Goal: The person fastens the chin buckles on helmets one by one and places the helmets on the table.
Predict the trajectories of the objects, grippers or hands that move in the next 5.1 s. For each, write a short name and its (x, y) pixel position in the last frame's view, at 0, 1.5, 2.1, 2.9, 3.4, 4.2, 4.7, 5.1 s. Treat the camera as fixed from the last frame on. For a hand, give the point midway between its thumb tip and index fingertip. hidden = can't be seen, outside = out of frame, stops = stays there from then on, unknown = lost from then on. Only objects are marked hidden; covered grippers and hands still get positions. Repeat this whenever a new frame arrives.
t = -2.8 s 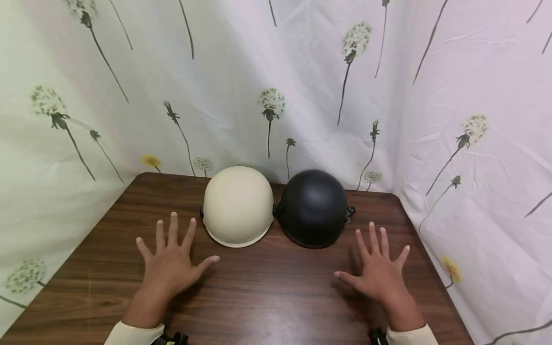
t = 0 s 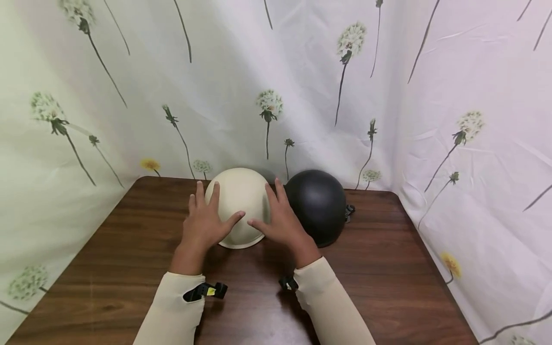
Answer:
left hand: (218, 196) (220, 200) (220, 200) (216, 201) (214, 200) (230, 196) (231, 197) (225, 195)
right hand: (247, 201) (246, 210) (247, 210) (244, 211) (245, 208) (242, 210) stops

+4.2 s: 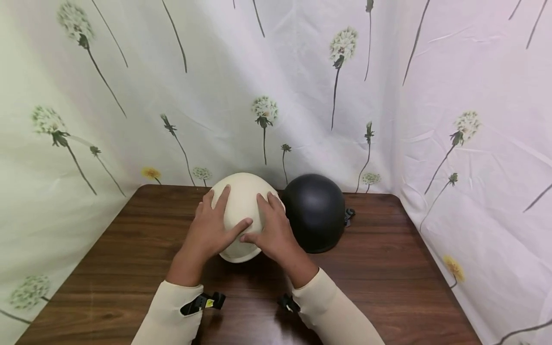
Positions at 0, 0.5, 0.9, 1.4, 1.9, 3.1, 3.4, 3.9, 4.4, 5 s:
cream helmet: (244, 215) (244, 215) (239, 215) (236, 215) (241, 217) (232, 217) (232, 220) (232, 221) stops
left hand: (226, 202) (227, 203) (222, 201) (213, 203) (210, 208) (197, 191) (192, 194) (200, 204) (199, 213) (194, 213)
right hand: (238, 215) (238, 219) (234, 217) (239, 214) (234, 212) (240, 234) (247, 230) (253, 224) (257, 219) (256, 220)

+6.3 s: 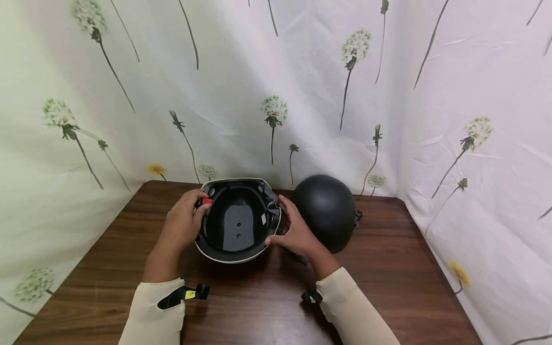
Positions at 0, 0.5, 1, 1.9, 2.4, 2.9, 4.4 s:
right hand: (261, 214) (271, 210) (277, 214) (281, 208) (284, 206) (285, 204) (278, 210)

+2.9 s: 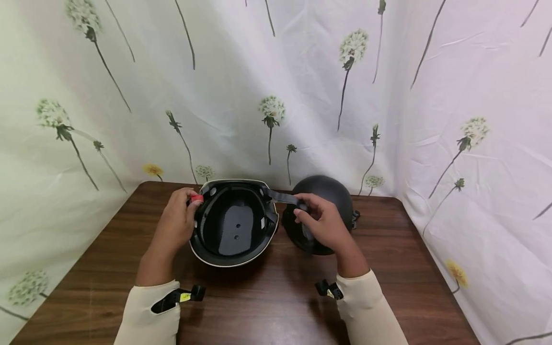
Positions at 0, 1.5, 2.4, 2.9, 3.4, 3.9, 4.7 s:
right hand: (283, 205) (276, 211) (272, 222) (270, 223) (262, 224) (262, 234) (243, 228)

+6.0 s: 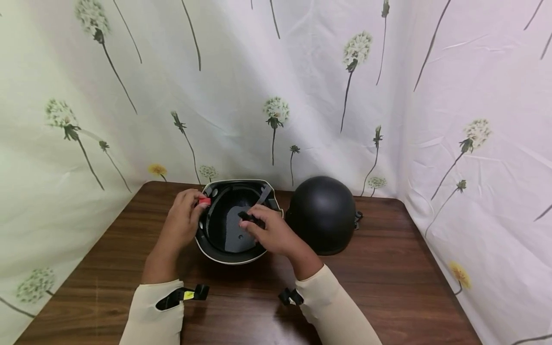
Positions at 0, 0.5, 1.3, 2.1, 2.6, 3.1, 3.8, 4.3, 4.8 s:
left hand: (195, 203) (196, 201) (200, 202) (202, 201) (203, 201) (205, 202) stops
right hand: (230, 226) (229, 212) (226, 204) (219, 201) (214, 202) (214, 206) (210, 209) (216, 211) (233, 210)

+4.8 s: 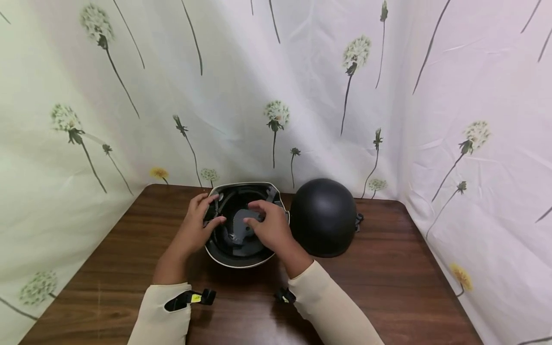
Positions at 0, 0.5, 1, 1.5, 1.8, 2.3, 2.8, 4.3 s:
left hand: (209, 206) (207, 209) (207, 210) (205, 211) (206, 213) (204, 217) (212, 219) (216, 217)
right hand: (234, 212) (250, 209) (253, 209) (250, 208) (249, 208) (243, 209) stops

